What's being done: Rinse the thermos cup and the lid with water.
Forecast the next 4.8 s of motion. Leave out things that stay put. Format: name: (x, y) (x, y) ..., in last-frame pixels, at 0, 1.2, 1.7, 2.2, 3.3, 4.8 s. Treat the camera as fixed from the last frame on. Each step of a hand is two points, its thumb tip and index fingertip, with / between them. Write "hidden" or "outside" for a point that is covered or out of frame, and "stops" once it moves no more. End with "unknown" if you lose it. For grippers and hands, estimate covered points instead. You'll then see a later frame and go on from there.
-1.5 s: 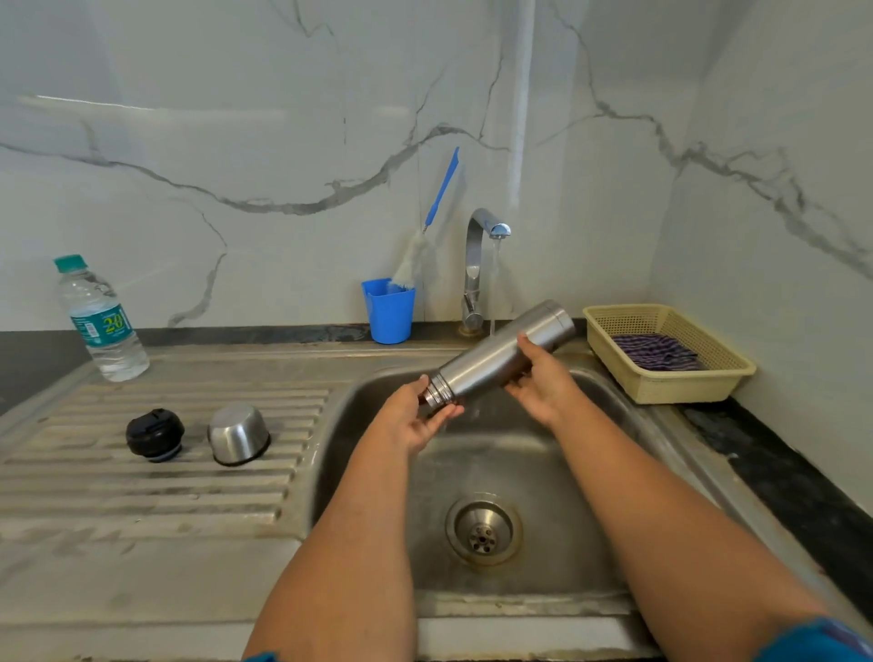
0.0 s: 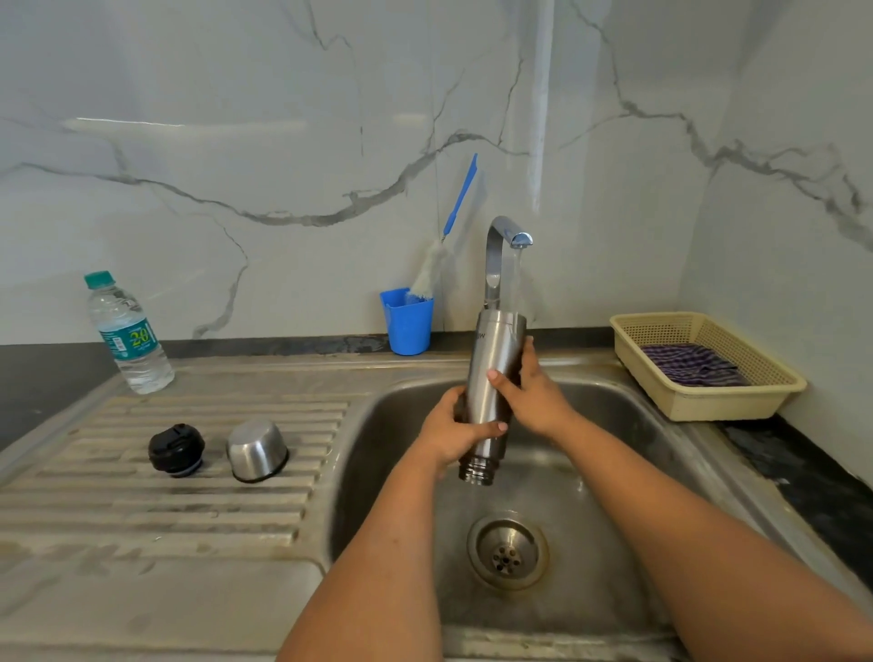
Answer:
stainless steel thermos flask: (492, 389) (509, 411) (504, 397) (456, 361) (453, 375) (509, 415)
left hand: (506, 425)/(478, 388) (519, 457)/(491, 413) (518, 434)/(484, 398) (463, 359)/(450, 364) (436, 364)/(432, 379) (523, 400)/(492, 362)
right hand: (487, 371)/(526, 332) (505, 369)/(525, 351) (529, 342)/(538, 333) (525, 365)/(522, 351) (510, 343)/(516, 357) (504, 356)/(505, 321)

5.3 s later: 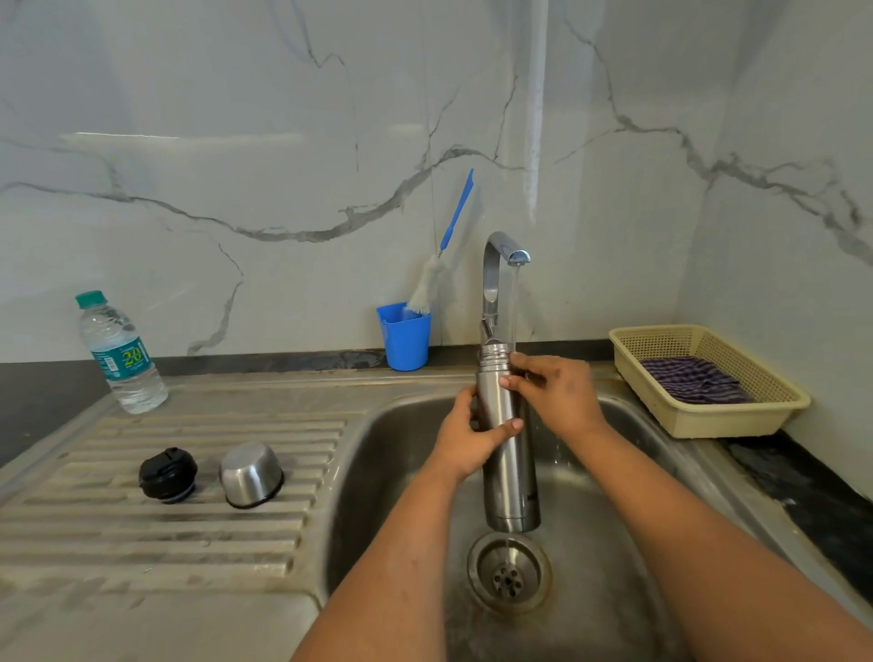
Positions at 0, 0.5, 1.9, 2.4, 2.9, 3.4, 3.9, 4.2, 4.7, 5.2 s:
stainless steel thermos flask: (506, 440) (516, 431) (514, 397) (518, 437) (530, 478) (531, 491) (544, 450) (545, 497) (517, 452) (513, 444)
left hand: (523, 421)/(492, 386) (547, 437)/(512, 398) (463, 419)/(462, 388) (461, 427)/(465, 401) (464, 433)/(469, 409) (513, 438)/(507, 434) (516, 443)/(524, 461) (526, 459)/(526, 453) (508, 452)/(492, 400) (505, 451)/(488, 394)
right hand: (504, 379)/(513, 347) (503, 358)/(517, 352) (488, 391)/(530, 346) (492, 412)/(529, 365) (499, 449)/(524, 400) (514, 431)/(532, 442) (537, 448)/(547, 480) (512, 436)/(531, 445) (493, 432)/(520, 388) (488, 426)/(520, 376)

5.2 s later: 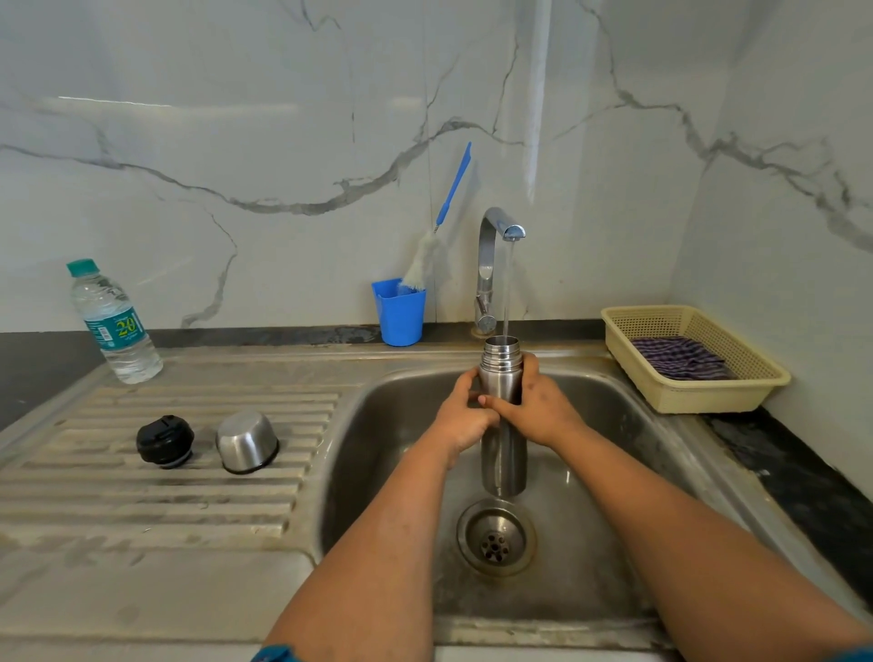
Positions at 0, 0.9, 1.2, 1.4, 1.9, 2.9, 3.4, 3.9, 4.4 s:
stainless steel thermos flask: (503, 418) (502, 412) (500, 406) (500, 405) (503, 409) (527, 483) (533, 440) (493, 433) (426, 405)
left hand: (496, 424)/(481, 369) (485, 418)/(476, 370) (497, 416)/(478, 370) (498, 414)/(478, 369) (477, 404)/(473, 364) (516, 422)/(510, 446) (511, 428)/(505, 470) (478, 401)/(456, 398) (428, 393)/(405, 393)
right hand: (479, 400)/(512, 352) (481, 397)/(507, 347) (482, 389)/(512, 347) (482, 388)/(509, 346) (483, 393)/(510, 354) (512, 417)/(518, 448) (520, 448)/(525, 474) (489, 451)/(487, 428) (441, 442)/(462, 380)

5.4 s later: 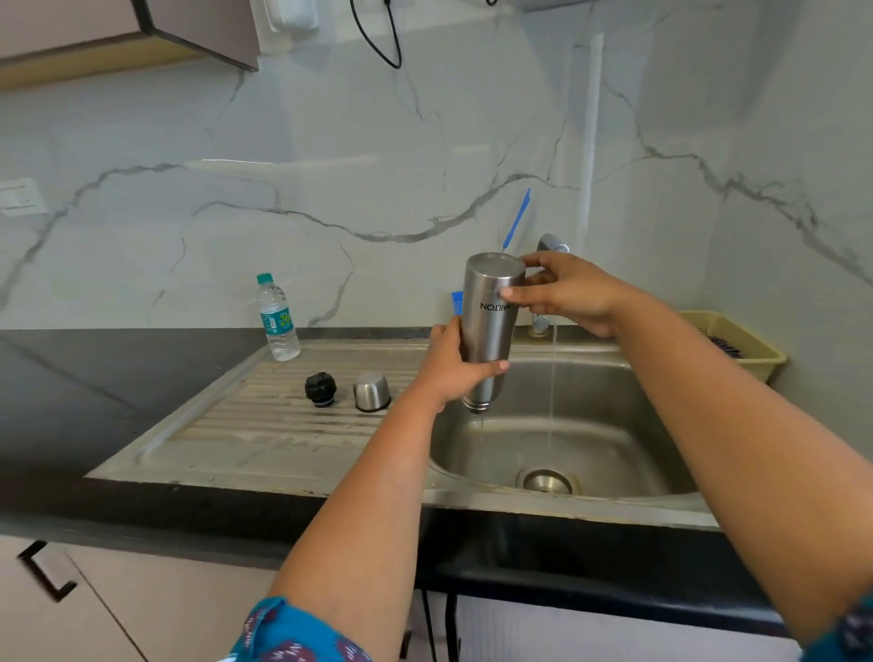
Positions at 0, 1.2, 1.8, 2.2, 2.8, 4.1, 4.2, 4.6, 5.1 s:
stainless steel thermos flask: (488, 328) (229, 329) (237, 346) (241, 365) stops
black thermos stopper lid: (321, 389) (321, 389) (320, 389) (320, 389) (553, 356) (557, 355) (555, 353) (545, 351) (551, 358)
left hand: (508, 363)/(475, 325) (223, 357)/(206, 332) (233, 370)/(210, 352) (237, 391)/(191, 375) (500, 360)/(492, 369) (554, 352)/(552, 347) (550, 350)/(550, 350) (539, 361)/(546, 357) (537, 350)/(547, 353)
right hand: (507, 308)/(514, 271) (225, 371)/(249, 321) (240, 381)/(259, 334) (311, 391)/(310, 373) (555, 347)/(557, 348) (566, 331)/(559, 358) (561, 331)/(559, 347) (549, 344)/(547, 334) (561, 346)/(562, 342)

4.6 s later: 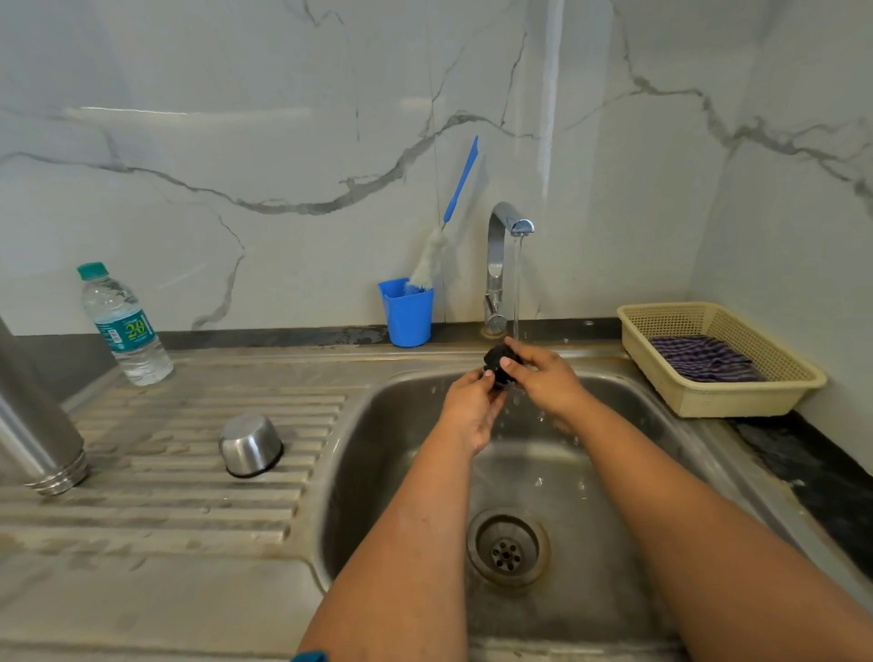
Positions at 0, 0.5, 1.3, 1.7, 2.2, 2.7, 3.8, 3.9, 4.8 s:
black thermos stopper lid: (502, 364) (511, 374) (518, 381) (518, 384) (509, 381) (514, 387) (537, 386) (531, 389) (523, 389)
left hand: (494, 379)/(504, 372) (492, 365)/(505, 367) (507, 378)/(513, 365) (512, 375)/(518, 377) (488, 382)/(504, 385) (496, 381)/(510, 386) (519, 382)/(529, 387) (516, 380)/(527, 386) (502, 380)/(517, 391)
right hand: (507, 357)/(505, 340) (524, 358)/(524, 354) (531, 366)/(526, 358) (523, 368)/(525, 355) (520, 371)/(517, 360) (519, 375)/(522, 365) (555, 360)/(542, 368) (534, 366)/(527, 369) (540, 366)/(547, 380)

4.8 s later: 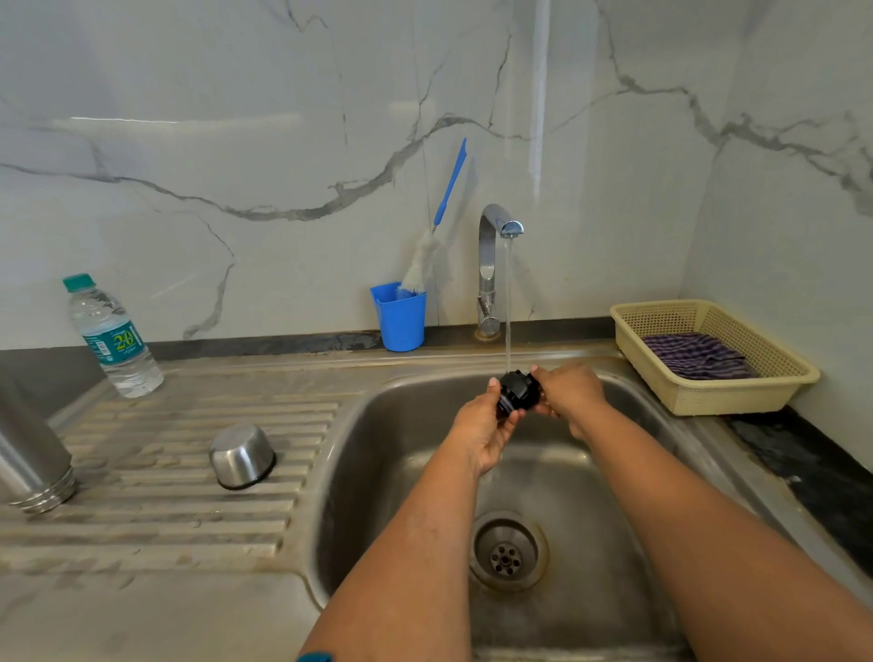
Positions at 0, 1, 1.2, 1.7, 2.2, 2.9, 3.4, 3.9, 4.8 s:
black thermos stopper lid: (517, 392) (504, 399) (502, 394) (500, 390) (493, 381) (508, 394) (532, 406) (519, 404) (507, 409)
left hand: (496, 383)/(512, 394) (484, 388)/(500, 395) (481, 380)/(498, 389) (482, 384)/(500, 384) (474, 373)/(494, 378) (488, 388)/(507, 397) (495, 382)/(511, 409) (493, 380)/(507, 401) (490, 410)/(503, 411)
right hand: (534, 368)/(542, 382) (519, 372)/(519, 387) (520, 370)/(511, 370) (490, 397)/(506, 380) (494, 389)/(506, 373) (514, 370)/(507, 370) (539, 398)/(523, 415) (525, 379)/(513, 405) (517, 384)/(510, 378)

